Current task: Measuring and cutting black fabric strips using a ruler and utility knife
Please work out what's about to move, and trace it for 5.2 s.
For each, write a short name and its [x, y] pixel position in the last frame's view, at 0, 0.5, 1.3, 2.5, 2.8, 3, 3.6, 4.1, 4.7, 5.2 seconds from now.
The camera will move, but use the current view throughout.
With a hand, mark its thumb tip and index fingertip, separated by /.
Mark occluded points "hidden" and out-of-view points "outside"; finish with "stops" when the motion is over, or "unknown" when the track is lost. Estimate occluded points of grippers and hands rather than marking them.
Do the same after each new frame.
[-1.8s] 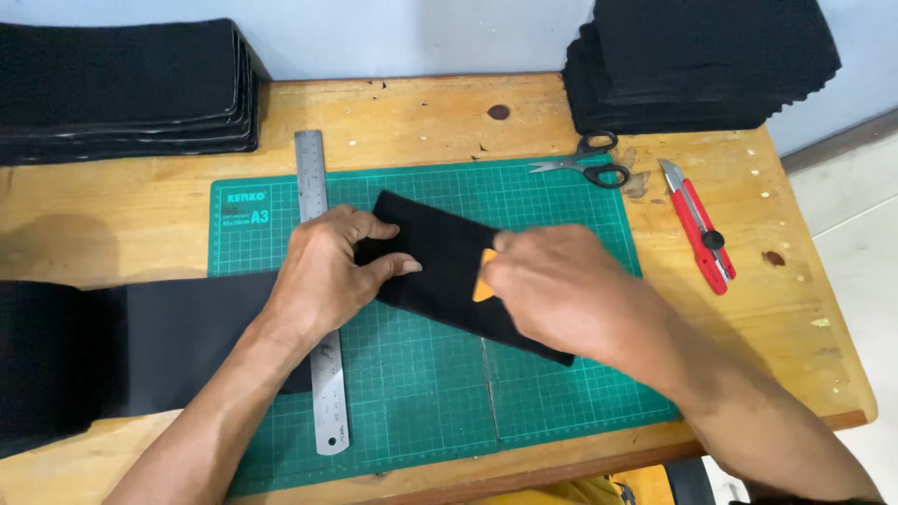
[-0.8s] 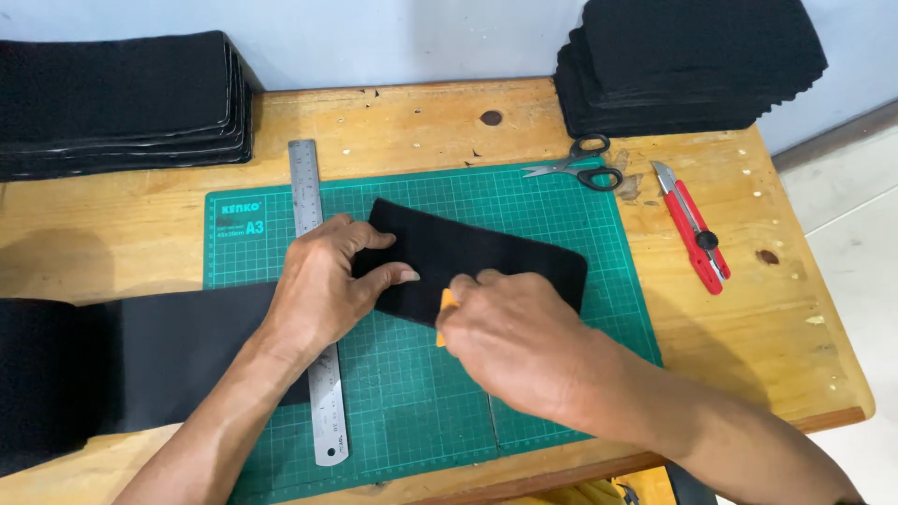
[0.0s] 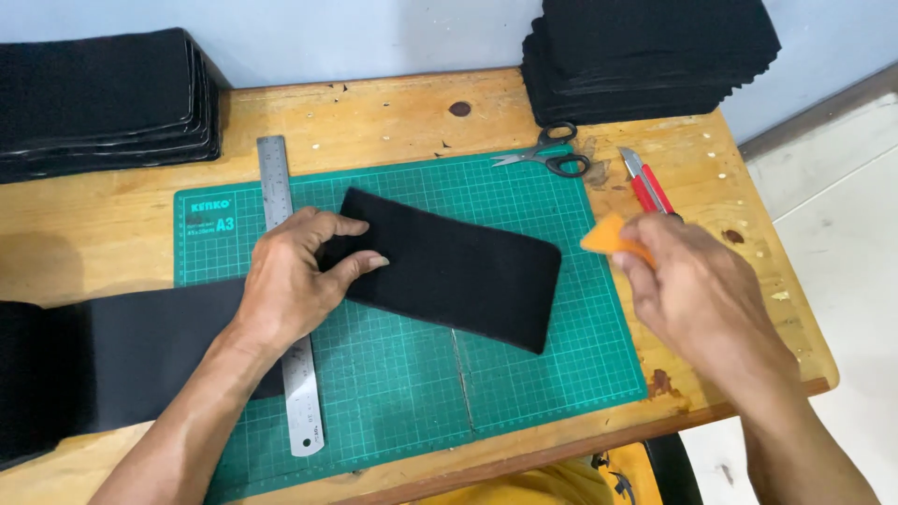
cut black fabric piece: [443, 272] [430, 267] [426, 241] [414, 275] [410, 252] [412, 252] [407, 244] [397, 221] [441, 407] [409, 236]
orange plastic scraper: [623, 244] [567, 244] stops
left hand: [381, 262]/[365, 226] [360, 243]/[361, 216] [353, 244]/[324, 178] [345, 236]/[314, 215] [334, 229]/[328, 212] [340, 236]/[327, 201] [340, 236]/[330, 196] [330, 234]/[323, 191] [410, 361]/[421, 315] [364, 246]/[335, 211]
right hand: [623, 259]/[628, 250] [429, 378]/[446, 292] [458, 239]/[454, 221] [463, 213]/[463, 224] [474, 202]/[469, 206] [477, 202]/[473, 207] [474, 215]/[465, 200] [466, 248]/[455, 203] [470, 342]/[430, 316] [485, 175]/[435, 210]

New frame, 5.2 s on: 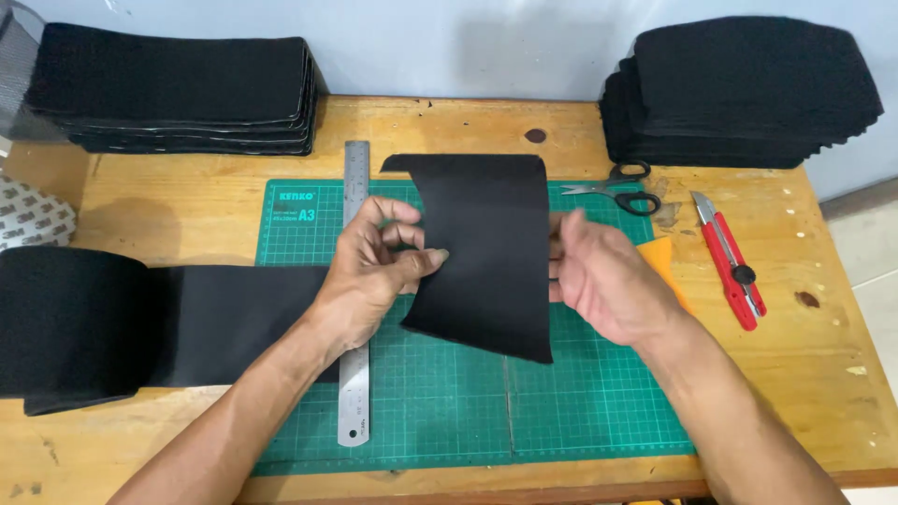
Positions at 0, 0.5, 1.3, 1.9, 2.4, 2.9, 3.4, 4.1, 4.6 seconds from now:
cut black fabric piece: [484, 252] [488, 266] [494, 257] [493, 268] [501, 260] stops
steel ruler: [355, 289] [355, 289] [355, 289] [355, 289] [354, 289] [342, 250] [387, 347] [395, 365] [408, 387]
left hand: [435, 255]/[412, 219] [435, 259]/[435, 227] [431, 261]/[432, 222] [384, 231]/[364, 197] [371, 251]/[329, 193] [355, 208]/[333, 165] [438, 334]/[456, 327] [462, 371]/[471, 352] [473, 387]/[481, 364]
right hand: [571, 204]/[511, 231] [545, 246]/[538, 224] [551, 240]/[542, 211] [546, 260]/[548, 232] [545, 265]/[541, 241] [544, 260]/[529, 236] [547, 255]/[533, 221] [568, 342]/[539, 308] [567, 378]/[553, 334]

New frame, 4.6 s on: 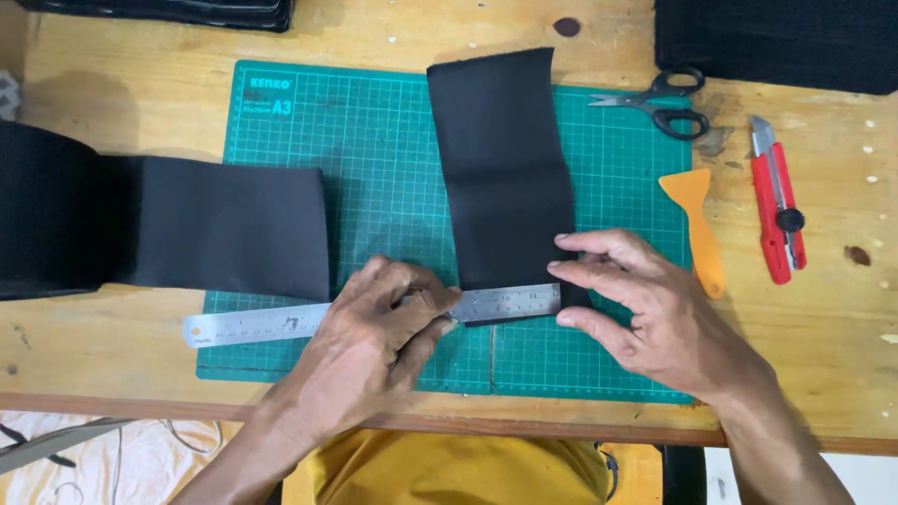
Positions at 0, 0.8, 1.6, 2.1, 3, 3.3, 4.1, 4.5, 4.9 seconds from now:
left hand: [449, 321]/[462, 297] [418, 320]/[451, 293] [425, 324]/[458, 297] [429, 326]/[459, 303] stops

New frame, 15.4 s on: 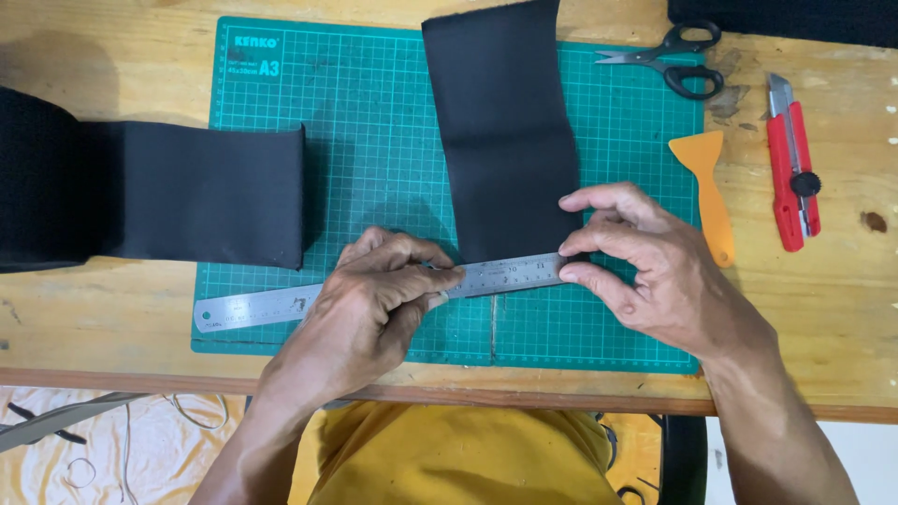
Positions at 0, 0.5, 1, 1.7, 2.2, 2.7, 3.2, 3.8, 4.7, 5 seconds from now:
red utility knife: [793, 166] [793, 166] [793, 166] [793, 166] [793, 166] [793, 166] [793, 166] [793, 166] [770, 228] [652, 337]
left hand: [436, 293]/[466, 278] [431, 294]/[466, 281] [427, 295]/[468, 280] [497, 272]/[535, 293] [508, 279]/[537, 286] [530, 282]/[542, 280] [531, 279]/[537, 282] [539, 264]/[542, 281] [524, 269]/[573, 269] [521, 271]/[569, 271]
right hand: [562, 274]/[563, 259] [561, 276]/[561, 263] [562, 275]/[561, 263] [562, 274]/[564, 269] [579, 258]/[566, 260] [566, 275]/[563, 260] [572, 276]/[562, 253] [575, 268]/[570, 250] [758, 255]/[762, 212] [646, 353]/[658, 303]

